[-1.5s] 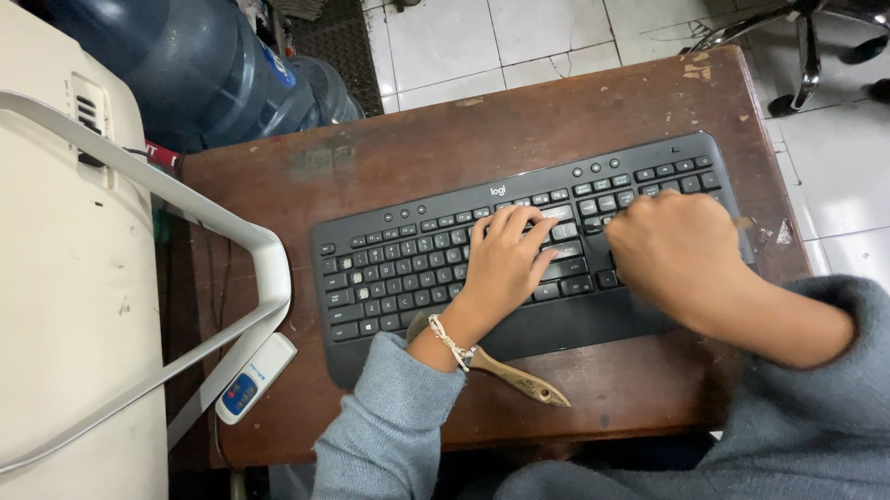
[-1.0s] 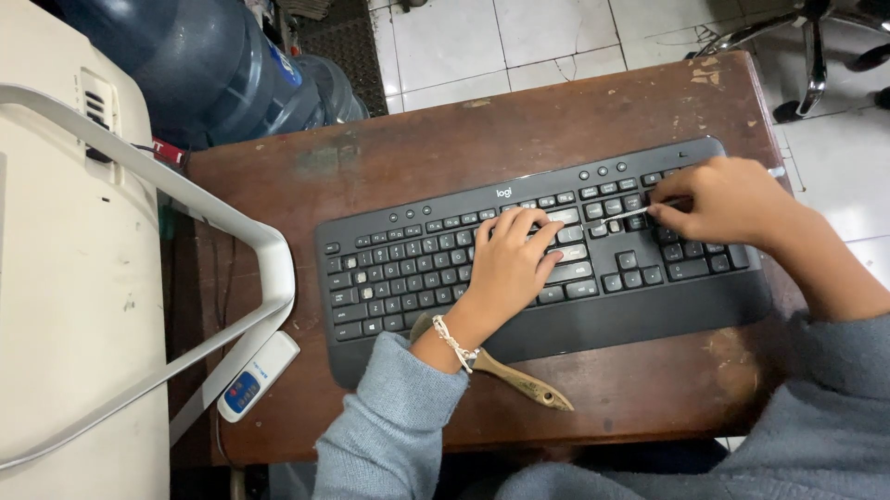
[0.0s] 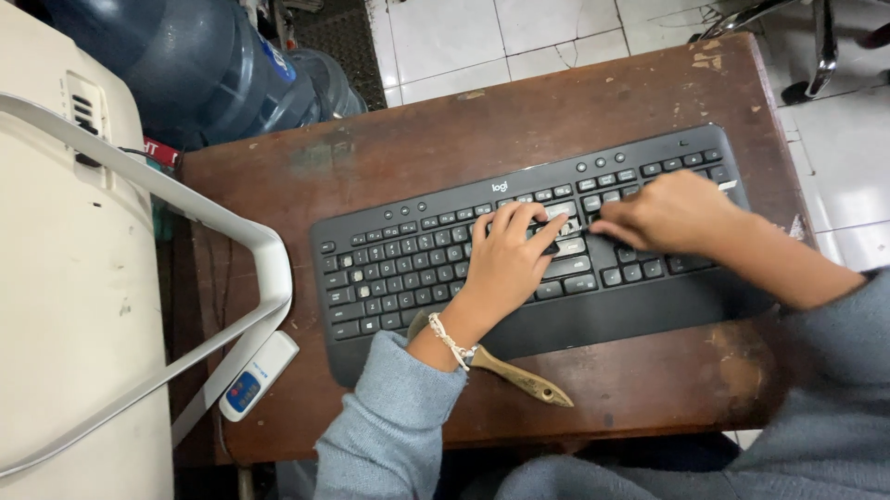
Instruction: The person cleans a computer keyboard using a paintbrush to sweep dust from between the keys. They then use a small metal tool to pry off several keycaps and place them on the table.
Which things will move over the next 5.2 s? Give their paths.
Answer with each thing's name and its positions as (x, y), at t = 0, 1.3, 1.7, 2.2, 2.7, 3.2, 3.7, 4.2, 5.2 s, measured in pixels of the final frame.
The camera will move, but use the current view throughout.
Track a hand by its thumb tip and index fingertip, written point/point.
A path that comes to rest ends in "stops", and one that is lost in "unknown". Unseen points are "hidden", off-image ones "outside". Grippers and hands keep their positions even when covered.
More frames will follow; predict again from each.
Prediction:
thin metal prying tool: (591, 229) (611, 240) (637, 218) (665, 201) (624, 209) (618, 210) (604, 215) (609, 211) (582, 218)
left hand: (542, 252)/(561, 218) (580, 269)/(569, 230) (547, 238)/(552, 240) (531, 226)/(532, 227) (539, 240)/(543, 219) (539, 241)/(541, 224) (547, 248)/(539, 228) (546, 240)/(537, 226) (546, 239)/(541, 225)
right hand: (597, 232)/(628, 222) (631, 245)/(614, 231) (651, 231)/(655, 221) (685, 214)/(681, 205) (648, 205)/(634, 206) (631, 206)/(633, 204) (609, 215)/(627, 208) (618, 210)/(647, 210) (594, 215)/(614, 215)

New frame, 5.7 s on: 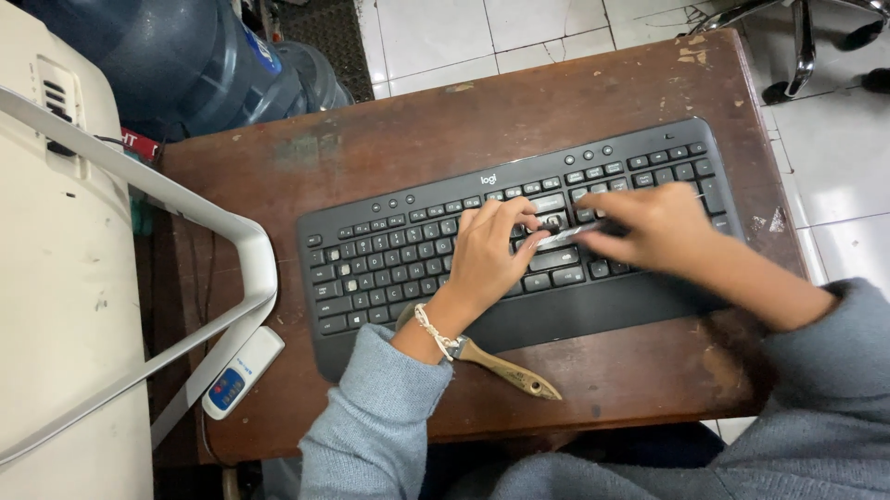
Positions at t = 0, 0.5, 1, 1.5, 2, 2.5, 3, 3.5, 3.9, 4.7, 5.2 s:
thin metal prying tool: (567, 236) (599, 234) (620, 204) (640, 226) (640, 183) (585, 205) (578, 211) (571, 219) (593, 204) (647, 215) (620, 263)
left hand: (545, 232)/(533, 214) (527, 224)/(532, 210) (528, 223)/(533, 210) (527, 223)/(534, 213) (504, 211)/(513, 205) (509, 237)/(509, 228) (525, 242)/(511, 226) (523, 240)/(511, 221) (522, 238)/(514, 218) (522, 230)/(523, 222) (525, 232)/(522, 225)
right hand: (581, 229)/(582, 212) (621, 234)/(608, 223) (636, 220)/(638, 199) (662, 247)/(669, 211) (682, 199)/(677, 184) (603, 198)/(610, 197) (600, 198)/(609, 207) (589, 221)/(618, 220) (605, 209)/(629, 211) (669, 237)/(668, 209) (645, 245)/(632, 231)

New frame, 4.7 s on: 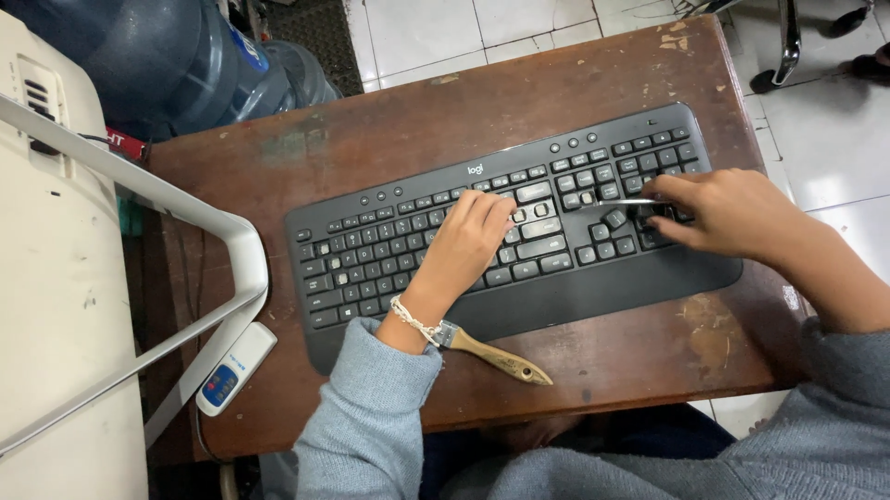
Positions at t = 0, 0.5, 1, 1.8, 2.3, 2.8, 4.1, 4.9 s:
thin metal prying tool: (633, 203) (607, 250) (604, 240) (607, 129) (590, 91) (612, 210) (546, 102) (568, 99)
left hand: (508, 220)/(510, 211) (512, 222)/(509, 215) (519, 235)/(501, 197) (519, 232)/(502, 218) (528, 232)/(514, 215) (519, 224)/(511, 203) stops
right hand: (654, 223)/(653, 196) (631, 232)/(618, 218) (629, 230)/(619, 217) (624, 138)/(615, 114) (594, 118)/(582, 84) (624, 228)/(612, 203) (555, 110)/(557, 95) (601, 111)/(581, 79)

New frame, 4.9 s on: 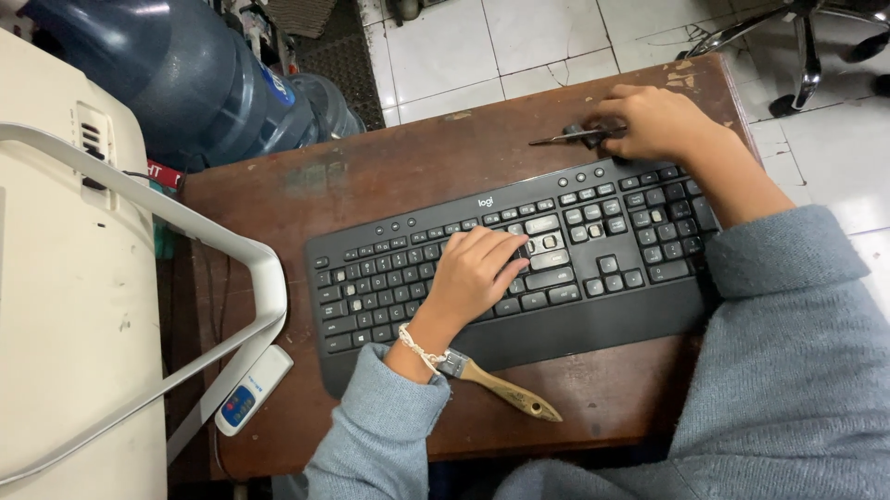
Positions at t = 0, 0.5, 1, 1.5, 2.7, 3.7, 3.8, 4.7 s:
thin metal prying tool: (577, 135) (580, 121) (543, 145) (575, 134) (624, 82) (579, 229) (566, 231) (563, 221)
wooden-handled paintbrush: (489, 381) (489, 381) (489, 381) (489, 381) (505, 343) (501, 382) stops
left hand: (527, 260)/(525, 241) (527, 261)/(524, 242) (525, 260)/(522, 242) (526, 260)/(523, 243) (558, 157)/(540, 129) (491, 247)/(485, 233) (500, 258)/(492, 239) (496, 268)/(491, 247)
right hand: (609, 147)/(589, 116) (602, 124)/(583, 106) (559, 148)/(556, 129) (600, 137)/(588, 113) (646, 97)/(652, 113) (604, 230)/(595, 222) (593, 232)/(594, 231) (594, 218)/(596, 217)

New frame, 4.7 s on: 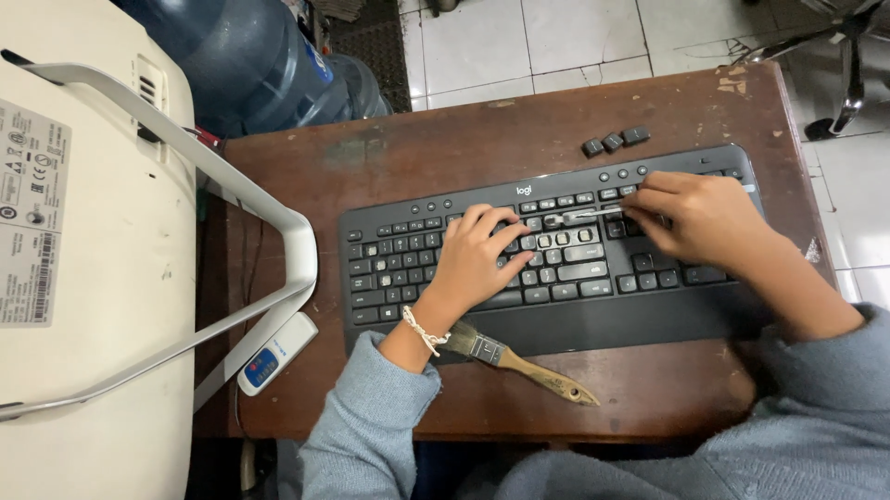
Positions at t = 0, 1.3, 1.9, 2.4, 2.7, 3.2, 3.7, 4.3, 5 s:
thin metal prying tool: (601, 212) (586, 229) (579, 230) (576, 227) (644, 179) (652, 167) (647, 171) (571, 232) (554, 237)
black square keycap: (533, 237) (533, 237) (533, 237) (535, 231) (561, 155) (575, 147) stops
left hand: (527, 254)/(525, 233) (527, 253)/(526, 233) (530, 251)/(527, 234) (542, 240)/(535, 217) (568, 168)/(563, 151) (583, 153)/(576, 148) (558, 126)/(548, 111) (497, 254)/(494, 236) (515, 251)/(513, 237)
right hand: (634, 212)/(635, 211) (609, 219)/(610, 224) (609, 233)/(605, 228) (597, 229)/(612, 229) (659, 187)/(666, 192) (678, 175)/(686, 179) (671, 178)/(672, 178) (594, 229)/(599, 230) (577, 234)/(587, 236)

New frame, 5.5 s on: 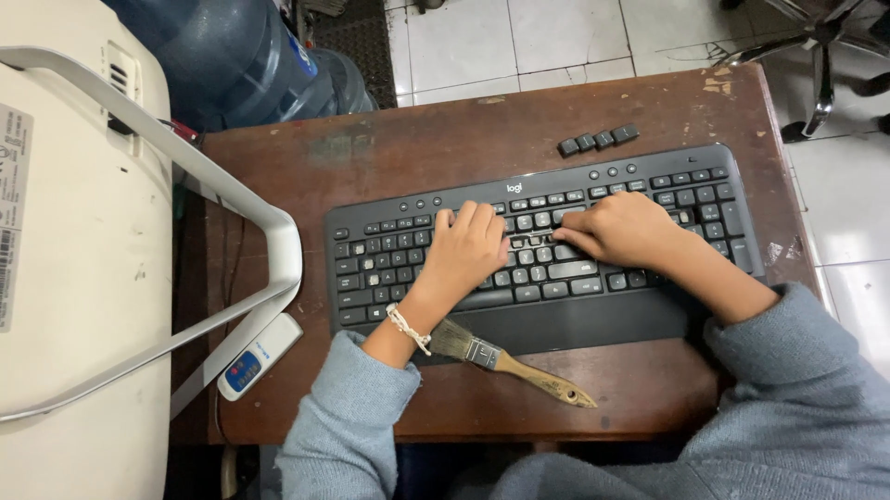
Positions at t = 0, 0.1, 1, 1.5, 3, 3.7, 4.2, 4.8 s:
thin metal prying tool: (542, 233) (545, 233) (651, 136) (566, 213) (518, 237) (518, 244) (528, 232) (513, 237)
black square keycap: hidden (498, 238) (551, 150) stops
left hand: (506, 237)/(492, 232) (507, 239)/(493, 228) (560, 155)/(551, 133) (492, 235)/(493, 218) (487, 252)/(481, 236) stops
right hand: (563, 231)/(580, 235) (565, 229)/(584, 236) (681, 146)/(698, 164) (586, 212)/(590, 211) (537, 239)/(558, 239) (534, 242)/(551, 242) (544, 231)/(565, 231) (531, 238)/(553, 240)

